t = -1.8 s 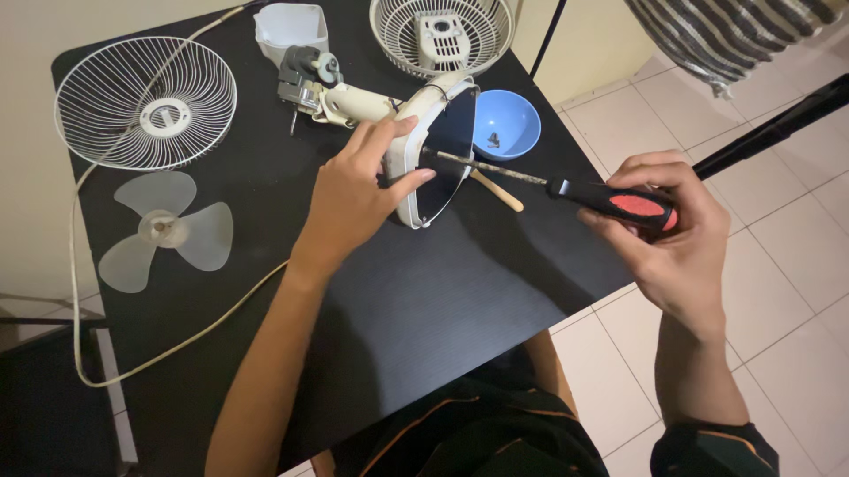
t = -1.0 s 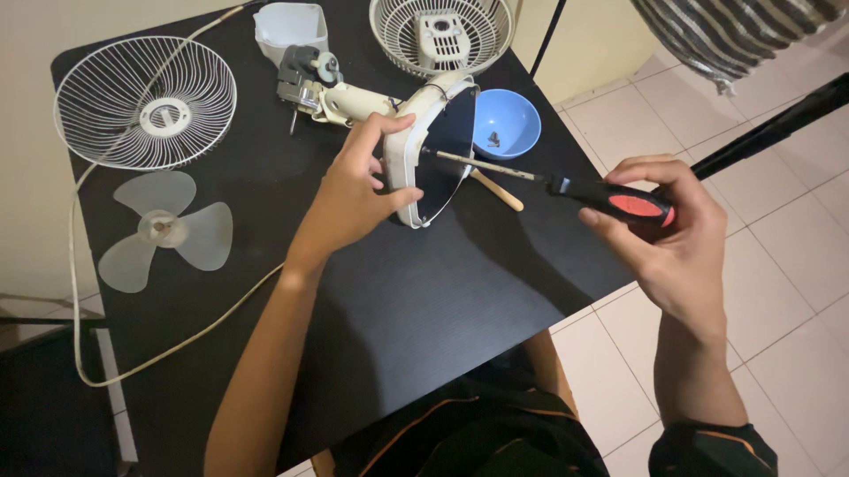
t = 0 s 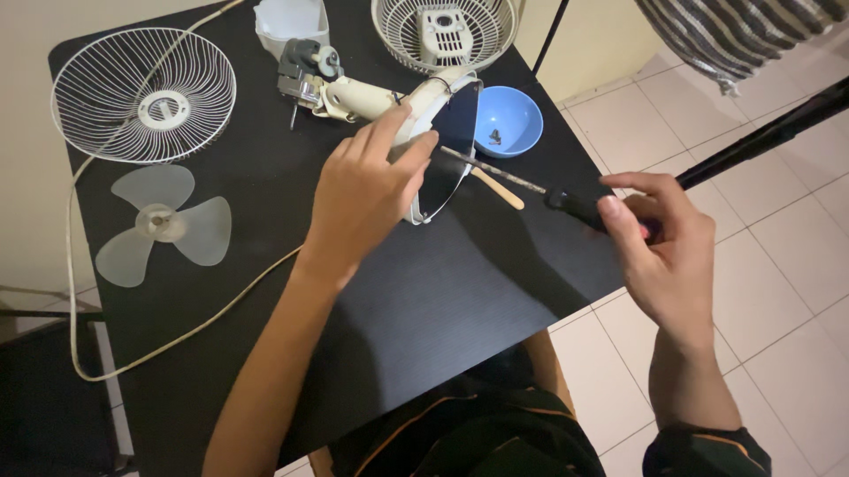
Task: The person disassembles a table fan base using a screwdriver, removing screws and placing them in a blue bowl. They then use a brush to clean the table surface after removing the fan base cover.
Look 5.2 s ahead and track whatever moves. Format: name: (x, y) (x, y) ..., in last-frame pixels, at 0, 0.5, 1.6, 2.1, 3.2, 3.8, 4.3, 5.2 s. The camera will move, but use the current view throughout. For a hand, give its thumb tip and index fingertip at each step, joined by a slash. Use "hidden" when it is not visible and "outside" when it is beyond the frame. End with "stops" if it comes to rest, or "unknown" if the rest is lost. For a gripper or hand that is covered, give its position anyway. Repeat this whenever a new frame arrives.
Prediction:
black and red screwdriver: (557, 199) (553, 199) (555, 194) (559, 186) (559, 186) (566, 180) (566, 169) (561, 188)
left hand: (425, 163)/(432, 132) (425, 162)/(427, 137) (467, 191)/(430, 145) (479, 200)/(429, 150) (486, 201)/(429, 142) (491, 202)/(433, 140) (485, 200)/(435, 146) (432, 161)/(440, 134)
right hand: (601, 205)/(611, 183) (575, 233)/(601, 200) (617, 190)/(613, 187) (598, 214)/(625, 184) (601, 208)/(612, 188) (626, 175)/(622, 177) (604, 200)/(631, 169) (597, 211)/(629, 211)

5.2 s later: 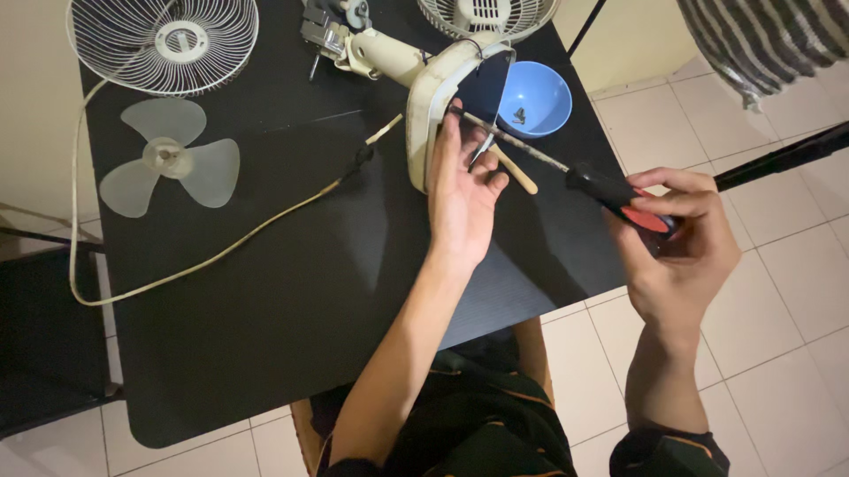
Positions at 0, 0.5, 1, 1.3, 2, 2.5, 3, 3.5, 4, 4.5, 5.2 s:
black and red screwdriver: (576, 176) (578, 177) (580, 177) (589, 188) (602, 205) (598, 211) (601, 215) (611, 188) (594, 73) (589, 78) (572, 173)
cream fan base with neck and motor: (427, 83) (428, 86) (426, 85) (427, 84) (430, 80) (428, 85) (422, 72) (422, 72) (422, 72) (422, 72) (405, 82)
small dark screw: (454, 110) hidden hidden hidden hidden hidden (489, 148) hidden hidden hidden hidden
left hand: (446, 128)/(458, 102) (453, 109)/(458, 118) (454, 115)/(460, 105) (451, 114)/(457, 139) (448, 110)/(459, 129) (447, 122)/(457, 138) (468, 143)/(476, 140) (544, 124)/(535, 120) (512, 114)/(525, 103) (541, 119)/(536, 109) (455, 113)/(462, 47)
right hand: (608, 206)/(642, 209) (622, 204)/(640, 209) (623, 205)/(640, 207) (641, 210)/(660, 214) (645, 224)/(644, 225) (641, 229)/(641, 229) (646, 232)/(644, 231) (649, 224)/(631, 215) (604, 108)/(601, 77) (582, 109)/(591, 86) (581, 204)/(588, 178)

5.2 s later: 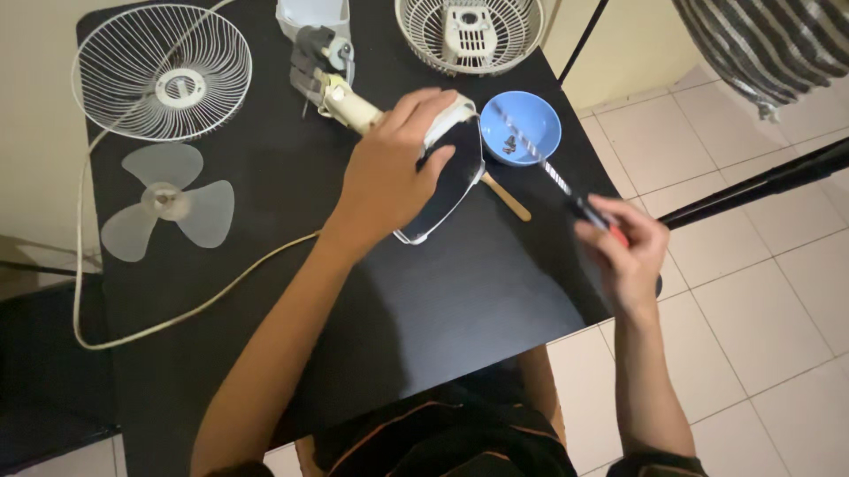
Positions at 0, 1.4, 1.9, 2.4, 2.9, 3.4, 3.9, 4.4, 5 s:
black and red screwdriver: (573, 200) (600, 268) (601, 272) (602, 275) (612, 270) (610, 255) (629, 232) (619, 190) (604, 170)
cream fan base with neck and motor: (393, 139) (440, 185) (437, 186) (436, 186) (435, 188) (437, 190) (438, 166) (431, 147) (405, 116)
left hand: (448, 155)/(450, 94) (495, 208)/(506, 152) (497, 208)/(505, 155) (496, 210)/(504, 157) (496, 210)/(506, 157) (496, 200)/(505, 149) (494, 198)/(504, 143) (490, 168)/(495, 115) (478, 148)/(477, 97)
right hand: (584, 231)/(589, 205) (631, 306)/(624, 270) (624, 305)/(623, 274) (625, 308)/(623, 276) (623, 297)/(634, 266) (637, 260)/(625, 259) (643, 251)/(657, 225) (659, 193)/(690, 175) (678, 144)/(677, 151)

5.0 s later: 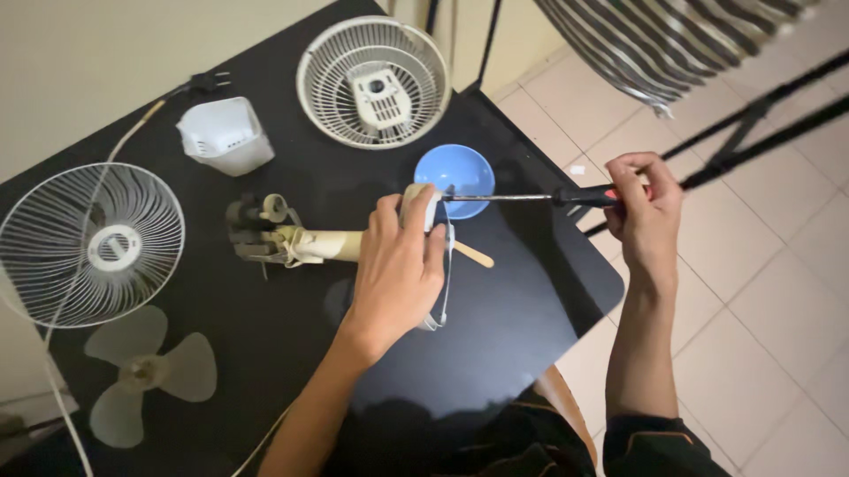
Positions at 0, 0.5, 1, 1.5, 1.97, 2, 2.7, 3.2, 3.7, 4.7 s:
black and red screwdriver: (557, 197) (554, 198) (553, 208) (549, 215) (543, 219) (543, 218) (549, 218) (552, 227) (543, 216) (545, 199)
left hand: (443, 231)/(428, 185) (445, 238)/(416, 181) (448, 241)/(425, 182) (447, 240)/(417, 183) (445, 239)/(414, 183) (445, 239)/(414, 183) (450, 241)/(417, 182) (446, 240)/(418, 183) (447, 243)/(420, 183) (442, 241)/(411, 180)
right hand: (615, 165)/(616, 168) (602, 202)/(615, 180) (633, 187)/(601, 195) (600, 233)/(603, 204) (626, 202)/(589, 213) (622, 201)/(588, 214) (606, 217)/(596, 208) (602, 234)/(608, 204) (597, 221)/(597, 205) (623, 167)/(597, 175)

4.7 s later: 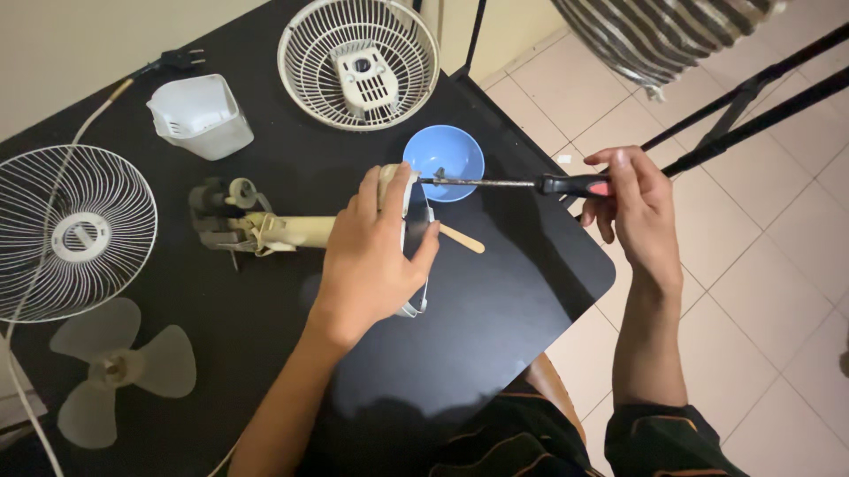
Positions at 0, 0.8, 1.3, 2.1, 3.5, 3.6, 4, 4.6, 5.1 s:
black and red screwdriver: (539, 184) (534, 192) (529, 187) (544, 188) (547, 193) (545, 193) (547, 206) stops
right hand: (619, 152)/(591, 160) (595, 171)/(592, 157) (570, 207)/(590, 173) (593, 202)/(604, 175) (600, 200)/(609, 172) (589, 207)/(601, 177) (601, 191)/(593, 182) (612, 183)/(588, 190) (585, 216)/(602, 193)

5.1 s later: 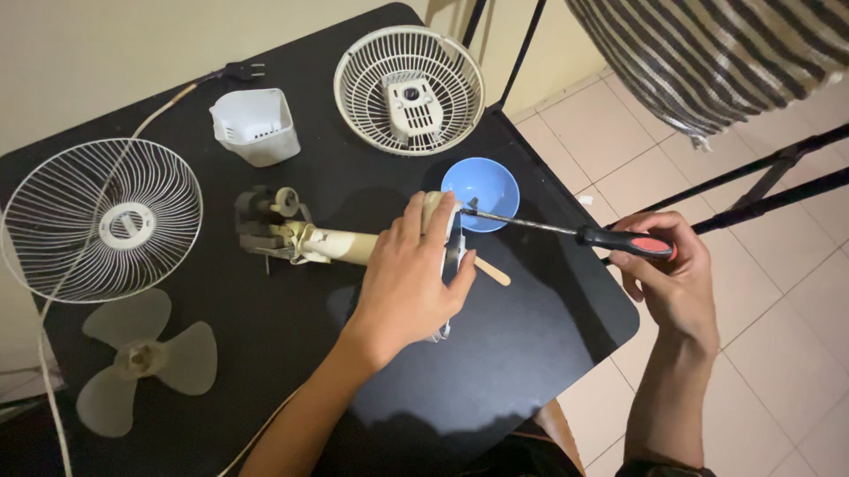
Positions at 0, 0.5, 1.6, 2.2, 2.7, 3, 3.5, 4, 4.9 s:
right hand: (617, 252)/(636, 231) (639, 245)/(651, 218) (619, 259)/(622, 241) (632, 249)/(634, 227) (665, 228)/(625, 234) (635, 250)/(647, 228) (640, 228)/(618, 231) (613, 259)/(632, 238) (667, 222)/(621, 223)

